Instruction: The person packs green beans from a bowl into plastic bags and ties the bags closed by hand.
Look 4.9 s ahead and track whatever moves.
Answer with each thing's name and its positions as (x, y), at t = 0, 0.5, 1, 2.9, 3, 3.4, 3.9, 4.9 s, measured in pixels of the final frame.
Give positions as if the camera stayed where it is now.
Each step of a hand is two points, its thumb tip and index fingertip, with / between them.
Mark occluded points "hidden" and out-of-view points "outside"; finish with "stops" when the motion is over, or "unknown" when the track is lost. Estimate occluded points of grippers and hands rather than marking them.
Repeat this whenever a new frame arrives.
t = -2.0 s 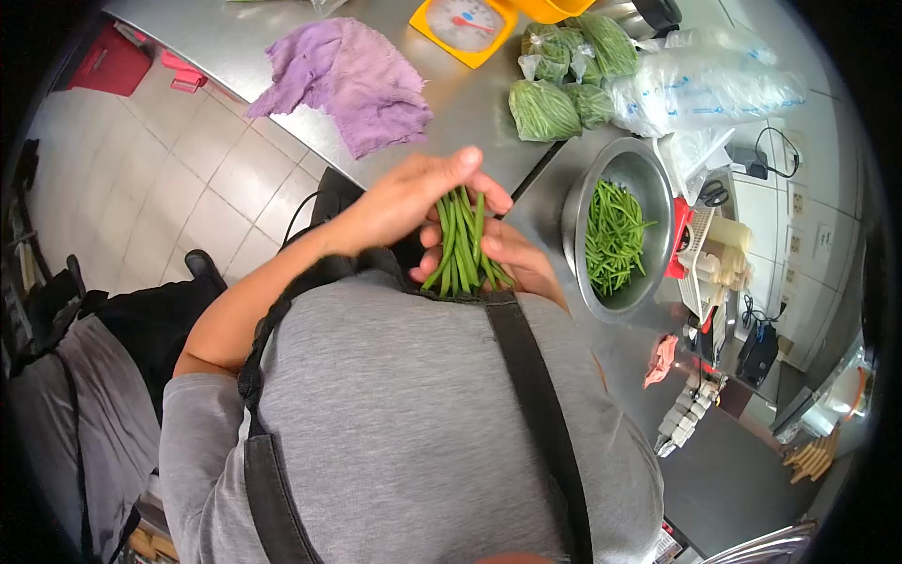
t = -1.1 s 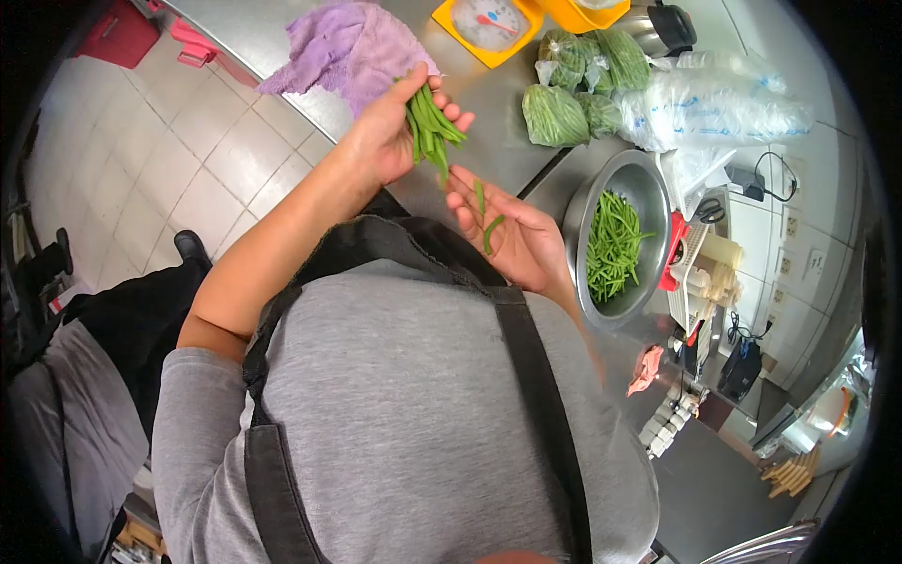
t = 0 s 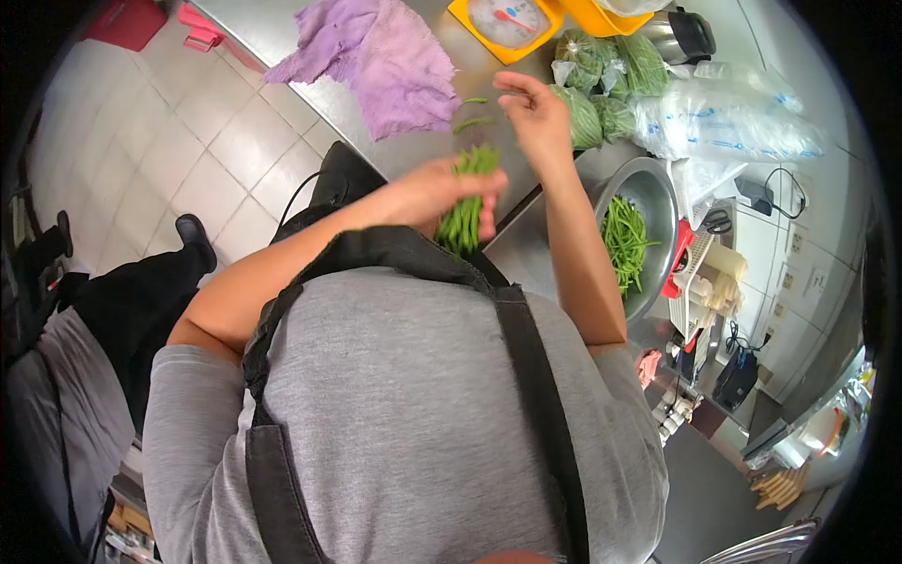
bunch of green beans: (468, 200) (443, 176) (432, 160) hidden outside outside outside (724, 99)
clear plastic bag of green beans: hidden (629, 2) (629, 2) outside outside outside outside (747, 110)
left hand: (505, 183)/(499, 189) (447, 126)/(457, 143) (425, 97)/(447, 119) unknown
right hand: (497, 97)/(500, 77) (496, 111)/(500, 105) (486, 126)/(486, 114) unknown

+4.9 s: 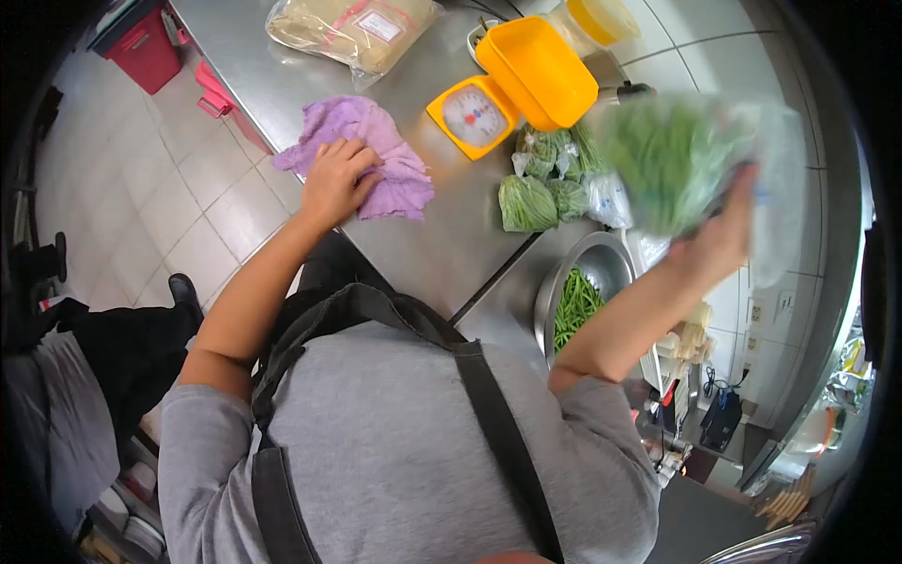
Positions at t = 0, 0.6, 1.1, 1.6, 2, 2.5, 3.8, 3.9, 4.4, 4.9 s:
bunch of green beans: (662, 162) (449, 261) hidden hidden hidden hidden hidden hidden hidden hidden
clear plastic bag of green beans: (684, 166) (462, 255) (470, 260) (452, 274) (423, 257) (429, 265) (432, 271) (439, 267) (491, 199) (463, 263)
left hand: (376, 177)/(376, 165) (418, 208)/(434, 170) (479, 282)/(488, 274) (514, 271)/(531, 271) (455, 245)/(476, 220) (468, 226)/(476, 200) (459, 265)/(490, 237) (459, 255)/(492, 231) (499, 264)/(506, 279) (507, 248)/(514, 243)
right hand: (713, 157)/(707, 140) (496, 259)/(500, 239) (464, 302)/(529, 238) (463, 269)/(475, 243) (458, 265)/(466, 250) (459, 263)/(471, 251) (453, 253)/(465, 236) (457, 253)/(468, 238) (525, 242)/(535, 235) (503, 263)/(503, 257)

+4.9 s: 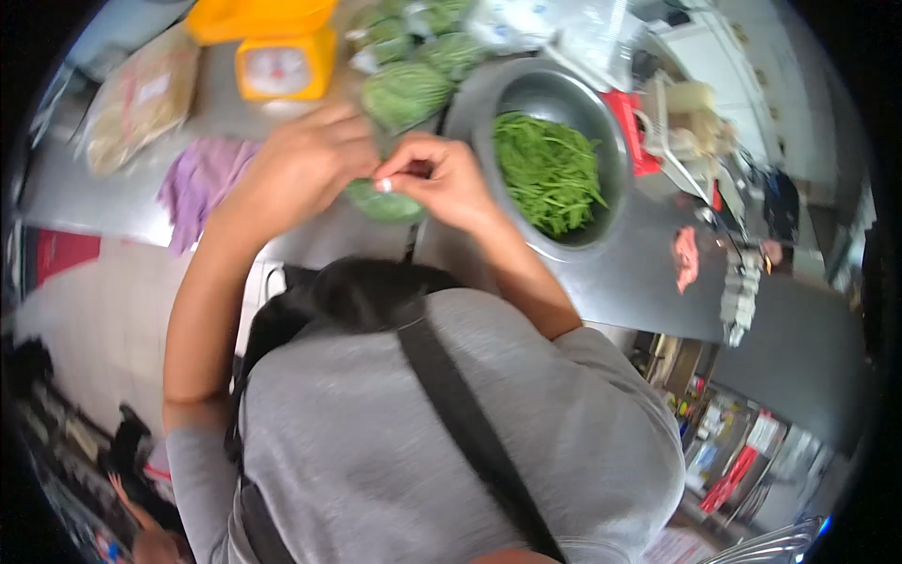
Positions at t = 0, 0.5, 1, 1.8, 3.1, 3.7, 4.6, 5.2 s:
clear plastic bag of green beans: (383, 195) (370, 201) (352, 173) (371, 164) (437, 25) stops
purple cloth: (204, 183) (204, 183) (204, 183) (204, 183) (224, 186) (238, 202) (226, 194) (244, 198)
left hand: (358, 175)/(363, 164) (390, 175)/(399, 169) (382, 166)/(381, 156) (376, 170)/(372, 161) (244, 175)/(241, 150) (260, 207)/(253, 202) (254, 197)/(252, 174) (261, 194)/(263, 172)
right hand: (382, 186)/(378, 180) (398, 165)/(386, 160) (392, 157)/(381, 153) (388, 159)/(383, 160) (417, 64)/(428, 35) (344, 123)/(330, 112) unknown

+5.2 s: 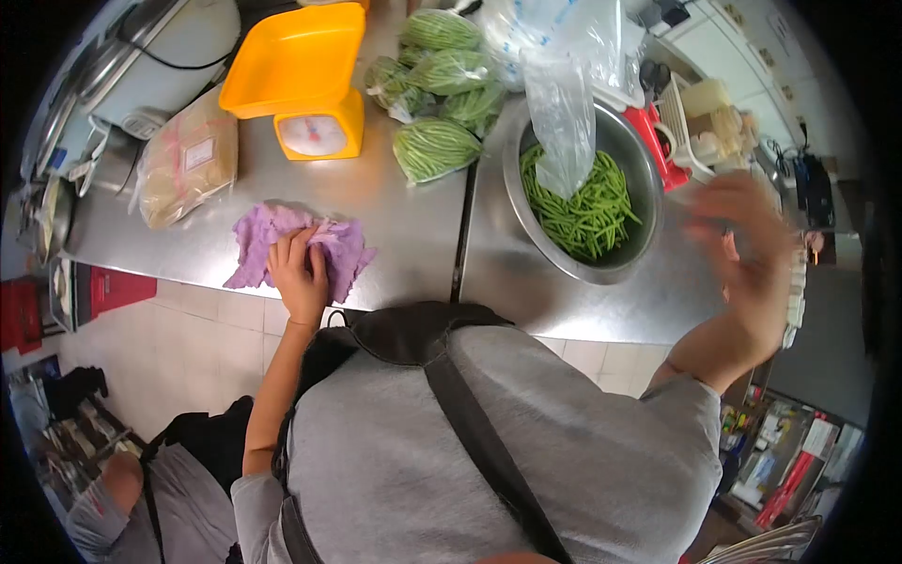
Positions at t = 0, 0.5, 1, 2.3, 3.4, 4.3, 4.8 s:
single green bean: hidden hidden hidden (464, 238) (335, 236) stops
bunch of green beans: hidden hidden hidden hidden hidden (651, 162) (639, 183)
left hand: (314, 247)/(314, 228) (315, 244)/(315, 227) (314, 245)/(315, 229) (465, 237)/(461, 211) (350, 250)/(354, 235) stops

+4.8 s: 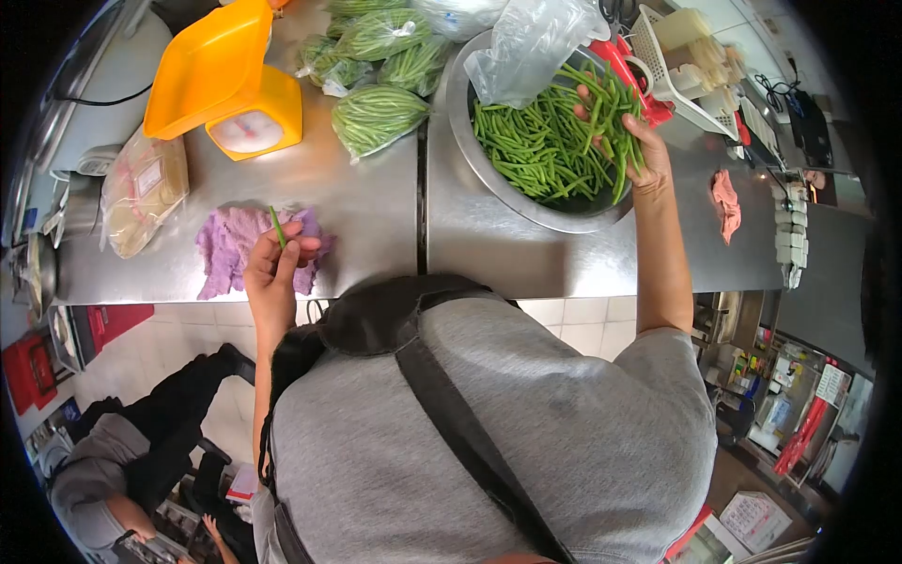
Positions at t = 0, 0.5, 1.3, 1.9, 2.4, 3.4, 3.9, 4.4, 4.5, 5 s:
single green bean: (278, 228) (300, 209) (345, 173) hidden hidden hidden hidden hidden hidden hidden
bunch of green beans: (610, 120) (606, 117) (595, 116) (583, 111) (582, 112) (522, 174) (524, 155) (460, 211) (460, 224) (384, 167)
right hand: (622, 110)/(589, 83) (596, 115)/(580, 85) (628, 86)/(600, 76) (593, 85)/(574, 76) (587, 79)/(590, 73) (520, 139)/(504, 127) (537, 113)/(528, 100) (453, 184)/(426, 175) (451, 197)/(423, 194) (356, 149)/(354, 143)

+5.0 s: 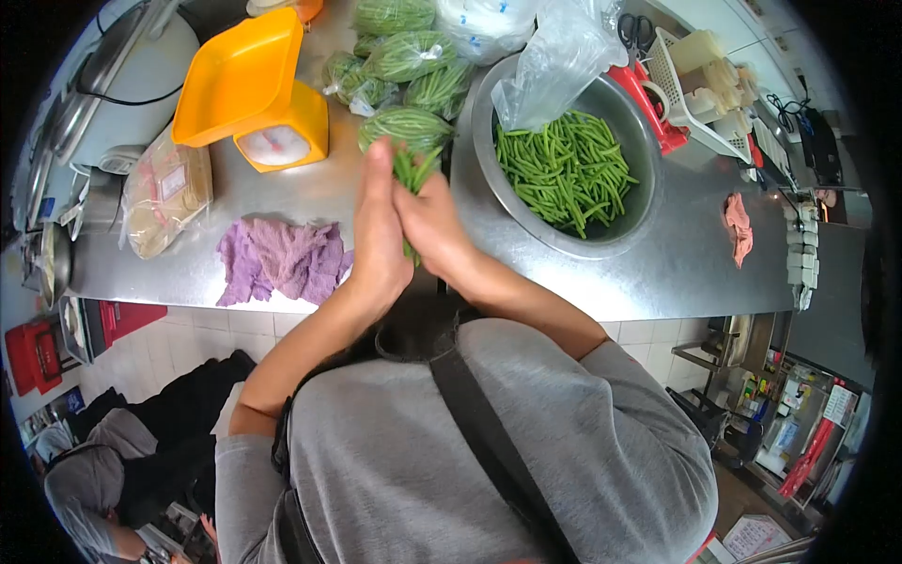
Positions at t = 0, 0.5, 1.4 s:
bunch of green beans: (411, 190) (341, 194) (322, 211)
left hand: (375, 154)/(404, 143) (318, 180)/(366, 162) (319, 182)/(322, 171)
right hand: (385, 171)/(382, 165) (326, 195)/(365, 144) (602, 25)/(593, 50)

